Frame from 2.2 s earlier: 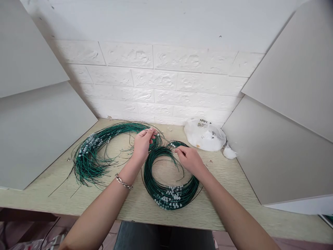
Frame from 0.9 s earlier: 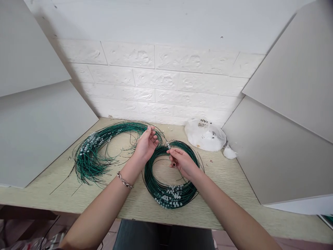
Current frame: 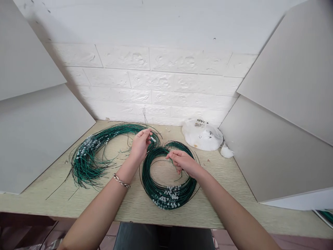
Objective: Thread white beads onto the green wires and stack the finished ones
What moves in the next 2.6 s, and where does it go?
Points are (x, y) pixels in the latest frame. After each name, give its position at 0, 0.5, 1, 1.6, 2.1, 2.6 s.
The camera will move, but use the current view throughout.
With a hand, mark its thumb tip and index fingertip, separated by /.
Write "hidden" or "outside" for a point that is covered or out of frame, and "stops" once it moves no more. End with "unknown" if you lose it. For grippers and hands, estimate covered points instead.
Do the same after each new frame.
green wire with white beads: (160, 148) (138, 128) (140, 133) (112, 124) (113, 127) (113, 128)
left hand: (151, 130)/(150, 130) (87, 110)/(90, 105) (78, 135)/(78, 134) (61, 130)/(67, 134) (77, 140)/(76, 143) (78, 142)/(85, 136)
right hand: (169, 154)/(168, 159) (183, 142)/(178, 143) (190, 138)/(186, 139) (157, 117)/(154, 120) (150, 125)/(145, 126) (146, 123)/(143, 126)

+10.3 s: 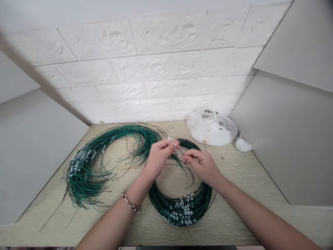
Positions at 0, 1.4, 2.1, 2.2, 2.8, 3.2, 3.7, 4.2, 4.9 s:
green wire with white beads: (180, 151) (171, 140) (181, 156) (181, 155) (177, 156) (176, 155) (173, 155) (175, 144) (178, 142)
left hand: (179, 144)/(178, 150) (177, 137)/(177, 137) (178, 145)/(180, 149) (179, 146)/(180, 150) (173, 143)/(172, 150) (168, 140)/(169, 145) (141, 129)/(143, 131) (130, 129)/(134, 126) (119, 131)/(122, 126)
right hand: (183, 158)/(182, 161) (190, 145)/(184, 146) (178, 163)/(181, 173) (178, 163)/(181, 174) (178, 163)/(175, 170) (178, 164)/(174, 170) (179, 163)/(175, 169) (188, 151)/(181, 154) (192, 147)/(185, 150)

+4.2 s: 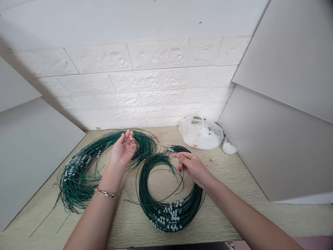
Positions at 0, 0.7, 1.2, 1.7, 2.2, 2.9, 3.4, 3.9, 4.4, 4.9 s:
green wire with white beads: (166, 148) (169, 146) (172, 146) (177, 142) (170, 153) (165, 149) (174, 154) (172, 152) (170, 155) (173, 155)
left hand: (125, 135)/(129, 131) (115, 136)/(118, 132) (112, 136)/(117, 132) (156, 143)/(160, 147) (175, 155)/(174, 161) (166, 148)/(170, 152) (179, 160)/(179, 169) (175, 154)/(178, 153) (168, 149)/(169, 154) (171, 151)/(172, 157)
right hand: (177, 154)/(171, 157) (181, 150)/(175, 153) (182, 149)/(178, 150) (180, 152)/(176, 148) (172, 158)/(175, 163) (168, 174)/(170, 175) (176, 154)/(173, 154) (172, 159)/(173, 163) (171, 161)/(173, 164) (175, 157)/(177, 159)

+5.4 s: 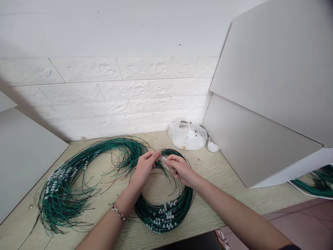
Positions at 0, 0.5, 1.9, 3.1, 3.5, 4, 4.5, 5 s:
green wire with white beads: (163, 158) (161, 158) (159, 158) (157, 161) (154, 162) (156, 161) (151, 152) (154, 154)
left hand: (160, 153)/(161, 157) (156, 151)/(157, 153) (155, 150)/(155, 149) (138, 143)/(138, 142) (134, 142)/(134, 141) (144, 144)/(146, 144) (151, 146)/(153, 147) (151, 147)/(153, 147)
right hand: (165, 162)/(169, 164) (164, 160)/(166, 162) (163, 161)/(165, 164) (161, 166)/(161, 167) (161, 170)/(156, 167) (162, 161)/(158, 158) (151, 157)/(150, 159) (154, 156)/(156, 158)

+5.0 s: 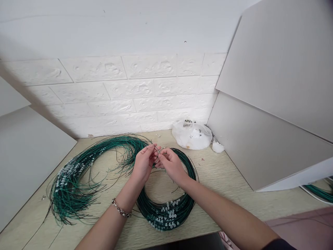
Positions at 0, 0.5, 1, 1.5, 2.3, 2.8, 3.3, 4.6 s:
green wire with white beads: (158, 152) (160, 153) (159, 152) (157, 148) (162, 151) (164, 151) (166, 155) (166, 156)
small white bead: hidden hidden hidden hidden hidden (172, 147) (169, 152) (168, 154)
left hand: (155, 146)/(157, 145) (157, 147)/(158, 147) (162, 150)/(163, 152) (159, 147)/(162, 148) (162, 150)/(165, 150) (164, 151)/(168, 152) (168, 154)/(170, 159) (167, 155)/(169, 161)
right hand: (158, 155)/(159, 156) (160, 154)/(163, 155) (159, 160)/(159, 164) (195, 135)/(194, 135) (192, 135)/(192, 137) (174, 148)/(172, 148) (172, 152)/(169, 151) (170, 155)/(167, 154)

